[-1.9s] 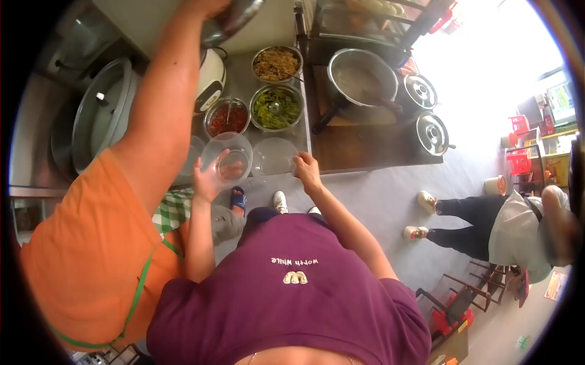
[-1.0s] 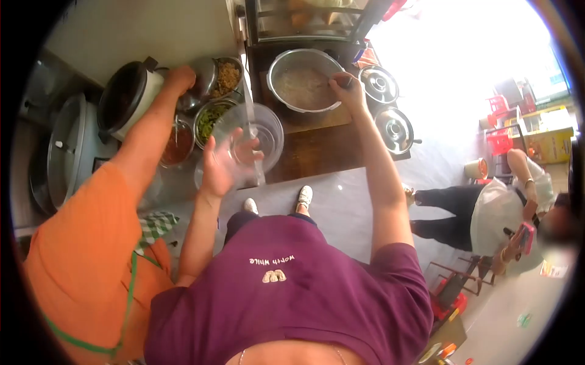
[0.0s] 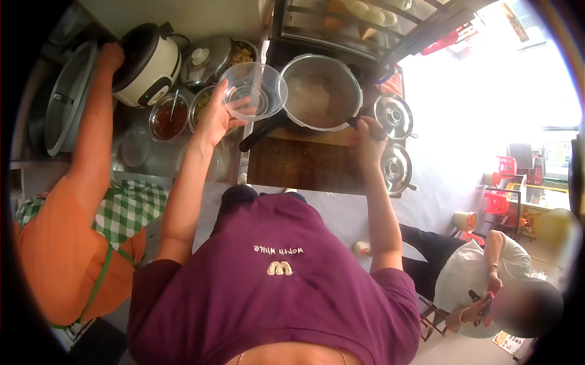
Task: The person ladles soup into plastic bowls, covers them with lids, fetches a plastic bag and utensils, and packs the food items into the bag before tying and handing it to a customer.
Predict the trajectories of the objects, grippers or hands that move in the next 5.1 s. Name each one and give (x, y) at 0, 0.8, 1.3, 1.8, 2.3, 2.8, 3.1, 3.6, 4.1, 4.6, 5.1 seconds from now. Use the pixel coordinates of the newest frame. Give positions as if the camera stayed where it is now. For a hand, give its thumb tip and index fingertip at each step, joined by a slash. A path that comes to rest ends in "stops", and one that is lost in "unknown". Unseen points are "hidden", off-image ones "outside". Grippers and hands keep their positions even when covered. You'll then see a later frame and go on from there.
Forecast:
clear plastic bowl: (253, 91) (296, 89) (315, 86) (279, 85) (268, 92) (308, 93) (315, 89) (286, 87) (262, 89) (290, 92) (310, 88)
metal ladle with dark handle: (346, 119) (382, 113) (352, 136) (363, 109) (355, 117) (379, 112) (348, 141) (373, 111) (348, 116) (380, 98) (346, 136)
left hand: (223, 81)/(235, 89) (296, 65)/(289, 81) (291, 70)/(308, 79) (250, 73)/(270, 78) (238, 79)/(259, 82) (283, 73)/(298, 85) (290, 73)/(306, 81) (256, 75)/(278, 80) (231, 80)/(253, 82) (264, 77)/(282, 83) (282, 72)/(300, 77)
right hand: (359, 123)/(360, 120) (421, 124)/(417, 120) (353, 184)/(350, 172) (383, 142)/(387, 130) (374, 120)/(374, 117) (421, 128)/(417, 123) (350, 189)/(343, 180) (395, 143)/(396, 136) (367, 117)/(367, 116) (434, 109)/(428, 105) (347, 185)/(342, 176)

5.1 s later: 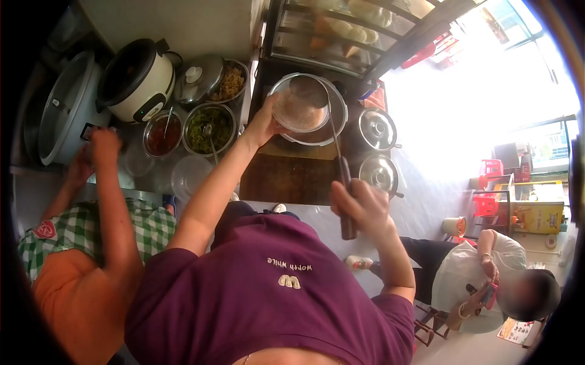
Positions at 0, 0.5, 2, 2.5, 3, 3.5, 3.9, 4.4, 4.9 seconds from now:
clear plastic bowl: (301, 107) (288, 106) (297, 109) (294, 110) (284, 113) (264, 111) (274, 113) (284, 107) (267, 98)
metal ladle with dark handle: (338, 149) (377, 116) (359, 115) (351, 138) (362, 133) (344, 131) (371, 112) (345, 118) (333, 97)
left hand: (275, 93)/(291, 97) (260, 93)/(279, 97) (270, 94)/(288, 98) (265, 94)/(285, 98) (254, 101)/(274, 101) (233, 100)/(254, 101) (244, 103)/(264, 102) (257, 95)/(274, 96) (240, 90)/(258, 92)
right hand: (341, 193)/(337, 184) (420, 153)/(417, 145) (405, 124)/(402, 119) (363, 191)/(366, 187) (380, 160)/(384, 150) (371, 135)/(369, 134) (422, 139)/(420, 132) (374, 142)/(376, 137) (347, 108)/(348, 102)

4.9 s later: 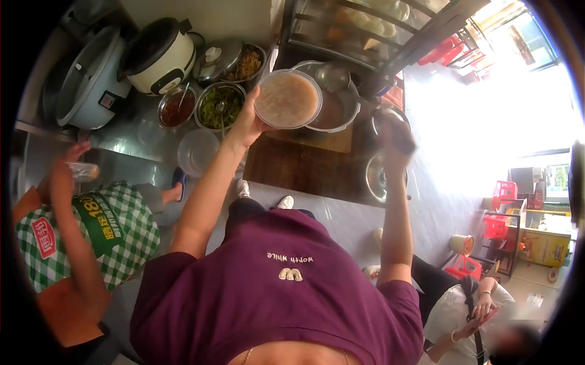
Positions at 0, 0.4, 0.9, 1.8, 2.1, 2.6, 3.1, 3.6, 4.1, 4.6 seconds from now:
clear plastic bowl: (288, 99) (255, 115) (252, 150) (264, 149) (275, 149) (283, 141) stops
clear plastic bowl: (199, 152) (199, 152) (199, 152) (199, 152) (199, 152) (199, 152) (199, 152) (246, 159) (215, 129) (229, 102)
metal ladle with dark handle: (366, 104) (320, 118) (326, 106) (326, 106) (326, 106) (326, 106) (326, 106) (326, 106) (326, 106) (342, 95)
left hand: (254, 86)/(278, 88) (224, 104)/(245, 106) (225, 136)/(244, 137) (243, 142)/(245, 144) (250, 139)/(253, 142) (227, 149)/(234, 154) (212, 142)/(215, 145) (226, 161)/(235, 164) (193, 127)/(214, 128) (206, 105)/(228, 105)
right hand: (385, 126)/(386, 118) (323, 122)/(329, 116) (282, 154)/(277, 146) (284, 155)/(282, 148) (298, 155)/(298, 150) (315, 166)/(318, 161) (312, 165)/(314, 159) (332, 155)/(334, 150) (343, 116)/(362, 117) (353, 95)/(357, 97)

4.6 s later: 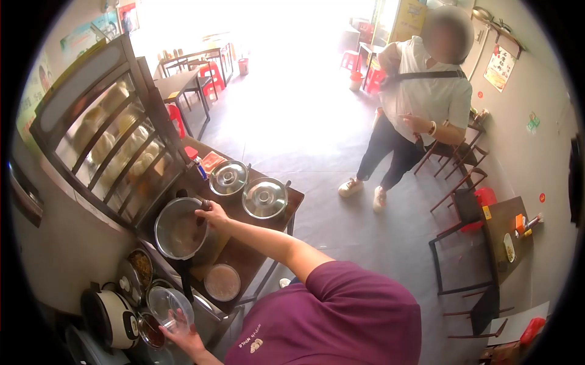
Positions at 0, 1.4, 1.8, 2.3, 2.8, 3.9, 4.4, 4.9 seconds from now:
clear plastic bowl: (171, 309) (144, 282) (154, 274) (170, 229) (162, 234) (151, 268) (168, 248) (165, 239)
metal ladle with dark handle: (199, 217) (200, 222) (200, 215) (179, 197) (183, 201) (198, 212) (174, 187) (191, 232)
left hand: (159, 326)/(168, 311) (138, 300)/(145, 295) (138, 277)/(152, 281) (154, 231)/(169, 235) (151, 241)/(161, 237) (143, 278)/(152, 274) (153, 258)/(163, 255) (155, 249)/(164, 244)
right hand: (196, 211)/(201, 207) (196, 212)/(198, 213) (195, 204)/(198, 203) (176, 185)/(178, 182) (195, 200)/(194, 195) (194, 201)/(195, 201) (169, 174)/(175, 178) (210, 257)/(197, 254)

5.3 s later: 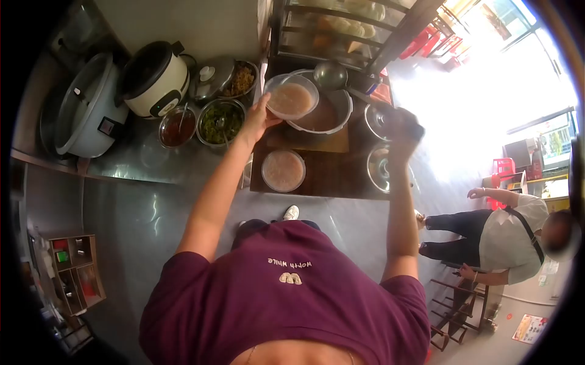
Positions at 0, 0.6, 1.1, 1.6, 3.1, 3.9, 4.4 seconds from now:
clear plastic bowl: (291, 97) (265, 97) (283, 101) (304, 94) (266, 100) (299, 96) (295, 96)
metal ladle with dark handle: (367, 100) (334, 117) (369, 88) (351, 101) (348, 115) (351, 98) (369, 96)
left hand: (267, 94)/(275, 98) (240, 96)/(249, 100) (260, 96)/(267, 101) (280, 88)/(289, 93) (242, 102)/(251, 104) (276, 94)/(284, 97) (272, 93)/(280, 96)
right hand: (392, 114)/(392, 110) (352, 109)/(351, 111) (405, 82)/(402, 81) (368, 114)/(375, 103) (369, 111)/(370, 112) (374, 102)/(380, 96) (420, 110)/(416, 106)

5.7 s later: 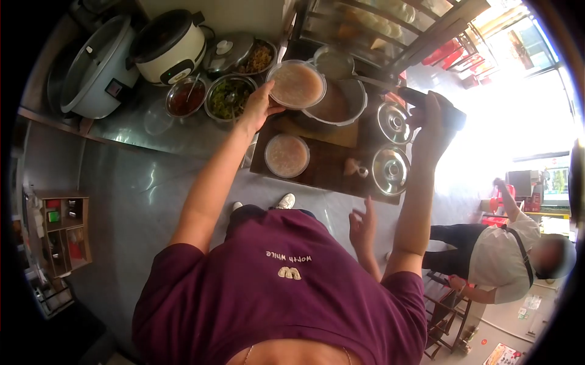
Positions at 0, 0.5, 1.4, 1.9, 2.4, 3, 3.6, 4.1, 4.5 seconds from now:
clear plastic bowl: (296, 85) (297, 84) (233, 93) (146, 143) (103, 151) (101, 121) (96, 129) (91, 133) (91, 133)
metal ladle with dark handle: (384, 87) (361, 96) (346, 119) (327, 121) (327, 121) (327, 121) hidden hidden hidden
clear round plastic lid: (159, 120) (159, 120) (159, 120) (159, 120) (159, 120) (159, 120) (159, 120) (154, 121) (142, 113)
left hand: (271, 81)/(280, 85) (272, 78)/(282, 83) (215, 93)/(230, 93) (150, 133)/(167, 131) (111, 149)/(126, 144) (106, 131)/(119, 132) (106, 126)/(114, 127) (107, 130)/(112, 129) (107, 129)/(96, 110)
right hand: (429, 97)/(427, 93) (391, 119)/(398, 110) (351, 117)/(356, 116) (200, 123)/(200, 114) (140, 137)/(143, 128) (125, 117)/(126, 114) (131, 125)/(137, 120) (146, 138)/(148, 135) (133, 118)/(134, 117)

